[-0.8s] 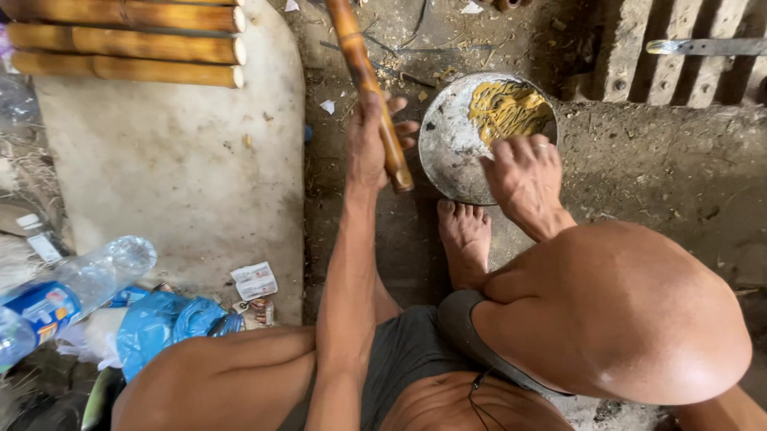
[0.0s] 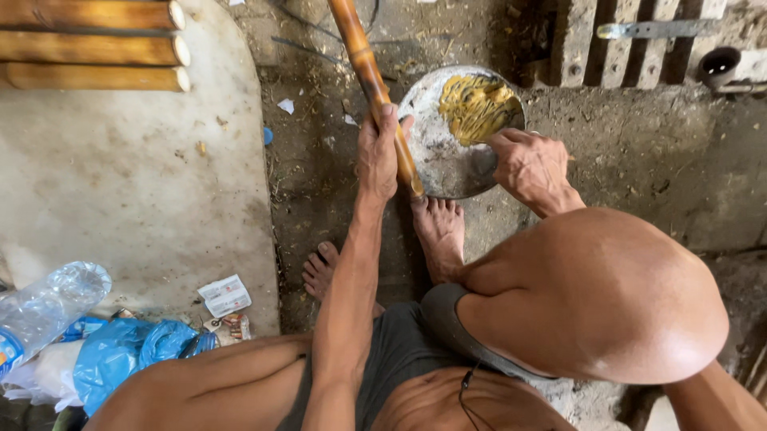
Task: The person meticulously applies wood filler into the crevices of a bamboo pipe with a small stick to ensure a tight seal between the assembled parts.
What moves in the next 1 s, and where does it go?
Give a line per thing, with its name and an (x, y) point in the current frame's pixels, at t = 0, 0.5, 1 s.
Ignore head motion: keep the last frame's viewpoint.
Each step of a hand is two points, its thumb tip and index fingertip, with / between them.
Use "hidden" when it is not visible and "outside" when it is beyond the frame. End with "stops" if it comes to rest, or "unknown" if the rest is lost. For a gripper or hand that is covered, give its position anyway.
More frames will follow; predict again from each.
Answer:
right hand: (512, 142)/(492, 147) (505, 137)/(496, 155) (492, 146)/(481, 141)

